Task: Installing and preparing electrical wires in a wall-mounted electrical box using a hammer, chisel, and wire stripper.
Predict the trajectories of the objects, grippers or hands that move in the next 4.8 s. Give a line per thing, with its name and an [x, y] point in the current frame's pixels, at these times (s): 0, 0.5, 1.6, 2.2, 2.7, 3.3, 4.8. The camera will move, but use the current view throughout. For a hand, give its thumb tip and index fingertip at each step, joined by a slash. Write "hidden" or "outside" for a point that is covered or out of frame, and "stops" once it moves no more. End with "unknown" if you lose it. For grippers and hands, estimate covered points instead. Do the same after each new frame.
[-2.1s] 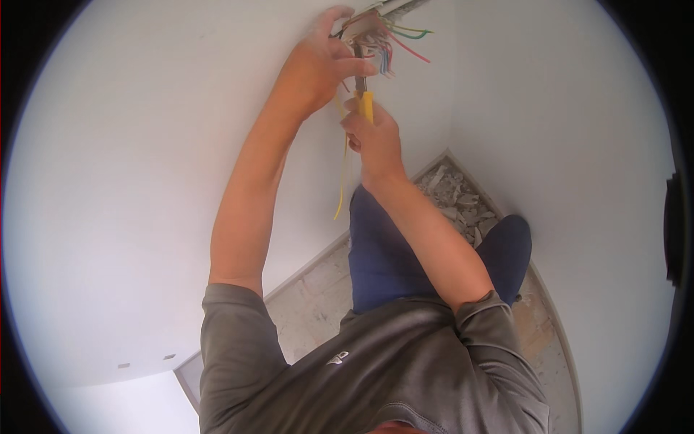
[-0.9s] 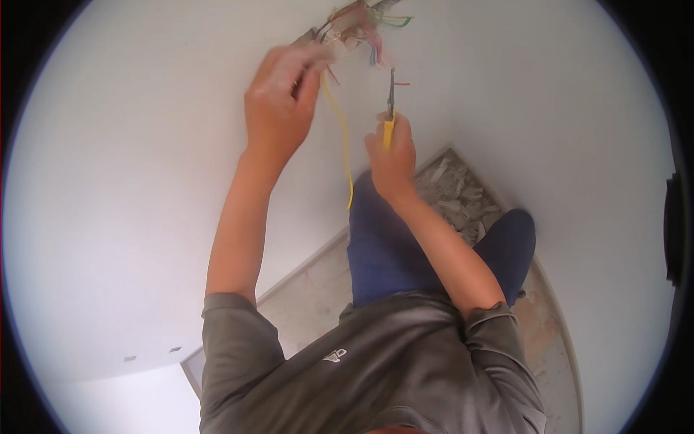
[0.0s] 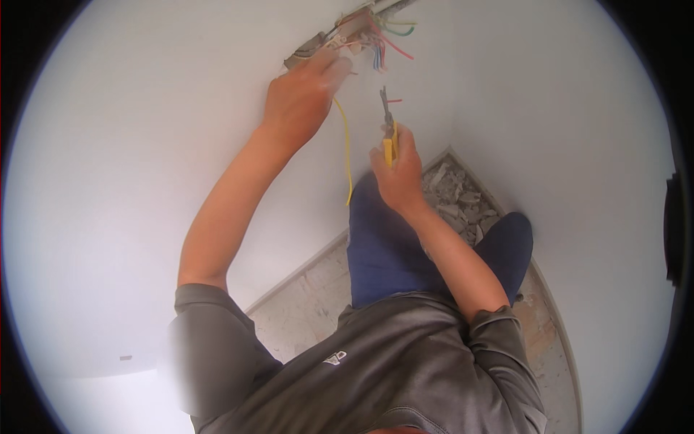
yellow-handled wire stripper: [390, 135] [390, 106] [378, 86] [380, 85] [383, 83] [374, 84] [357, 98]
short red wire: [350, 73] [361, 52] [359, 49] hidden hidden hidden hidden
left hand: [331, 76]/[342, 69] [351, 55]/[349, 48] [346, 53]/[335, 33] [352, 56]/[328, 5] [354, 59]/[332, 7] [356, 60]/[336, 13] [361, 73]/[339, 21]
right hand: [374, 150]/[387, 127] [378, 121]/[393, 98] [364, 99]/[387, 77] [377, 92]/[391, 78] [380, 90]/[392, 78] [370, 93]/[383, 84] [342, 123]/[337, 120]

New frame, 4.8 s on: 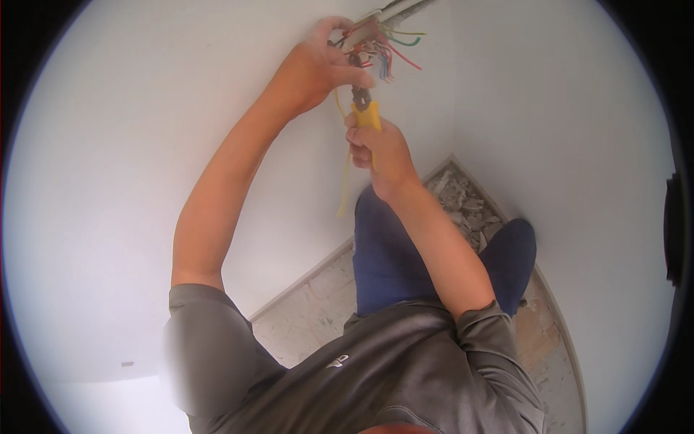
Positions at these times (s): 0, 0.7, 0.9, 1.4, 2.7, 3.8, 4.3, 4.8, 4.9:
yellow-handled wire stripper: [365, 106] [381, 98] [379, 95] [382, 92] [383, 99] [383, 96] [389, 100] [415, 158] [421, 168]
left hand: [370, 81]/[347, 30] [350, 68]/[352, 62] [345, 66]/[351, 66] [348, 68]/[354, 73] [379, 83]/[343, 83] [377, 86]/[350, 87] [386, 84]/[345, 80] [353, 104]/[350, 83] [350, 115]/[347, 96]
right hand: [351, 130]/[346, 128] [369, 117]/[384, 98] [372, 111]/[392, 85] [379, 103]/[397, 82] [370, 117]/[374, 111] [381, 112]/[391, 86] [374, 117]/[377, 114] [400, 171]/[405, 135] [415, 174]/[411, 150]

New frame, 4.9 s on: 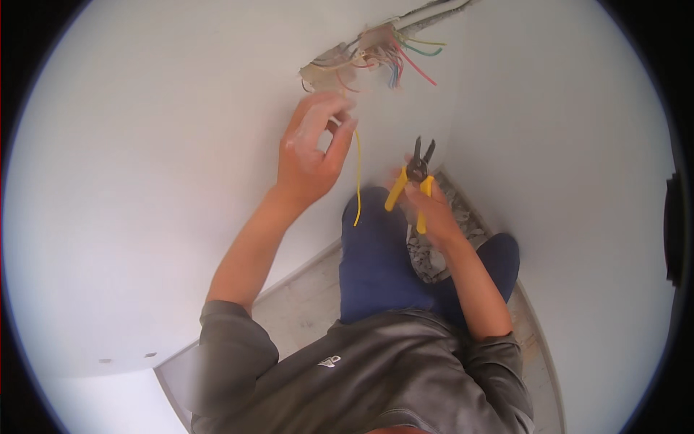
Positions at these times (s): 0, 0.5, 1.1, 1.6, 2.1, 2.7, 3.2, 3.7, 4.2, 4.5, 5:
yellow-handled wire stripper: [414, 179] [453, 218] [432, 202] [386, 162] [380, 176] [362, 66] [363, 76] [354, 85] [366, 81] [363, 89] [357, 103]
long yellow wire: [359, 152] [356, 142] [325, 106] [280, 122] [299, 122] hidden hidden hidden hidden hidden hidden
short red wire: [343, 82] [343, 82] hidden hidden hidden hidden [314, 75] [302, 73] [289, 71] [298, 71] [297, 73]
left hand: [351, 123]/[351, 103] [330, 117]/[341, 109] [296, 75]/[308, 75] [229, 72]/[240, 75] [269, 89]/[284, 94] [315, 80]/[333, 77] [318, 79]/[336, 70] [292, 65]/[310, 64] [296, 83]/[305, 71] [310, 81]/[318, 76] [311, 74]/[322, 71]
right hand: [408, 185]/[405, 160] [465, 204]/[447, 197] [435, 180]/[421, 177] [391, 134]/[374, 140] [375, 135]/[369, 149] [339, 43]/[335, 30] [341, 55]/[346, 44] [324, 39]/[336, 39] [340, 54]/[346, 55] [339, 65]/[343, 71] [336, 69]/[336, 73]

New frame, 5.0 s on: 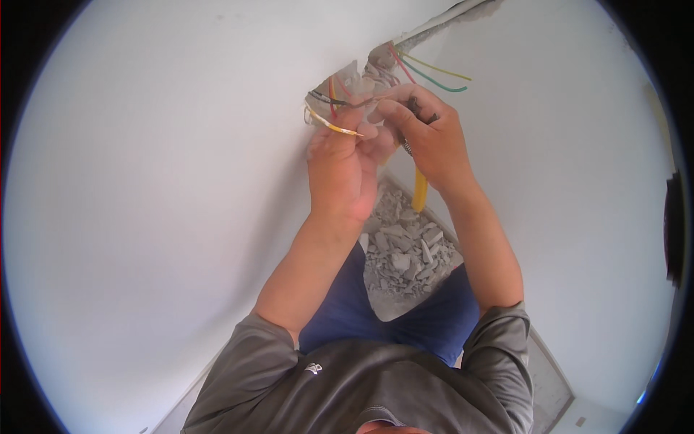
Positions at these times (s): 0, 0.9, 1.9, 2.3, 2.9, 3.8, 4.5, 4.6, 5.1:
yellow-handled wire stripper: [415, 150] [414, 162] [403, 168] [408, 185] [412, 162] [402, 147] [415, 156] [416, 160] [422, 179]
short red wire: [333, 102] [331, 116] stops
left hand: [355, 105]/[365, 102] [351, 104]/[364, 102] [338, 105]/[355, 102] stops
right hand: [386, 102]/[379, 105] [377, 134]/[375, 133] [366, 119]/[369, 122] [367, 114]/[372, 130] [373, 118]/[372, 115] [374, 125]/[368, 117] [377, 131]/[383, 120] [376, 124]/[377, 114] [366, 124]/[369, 131]

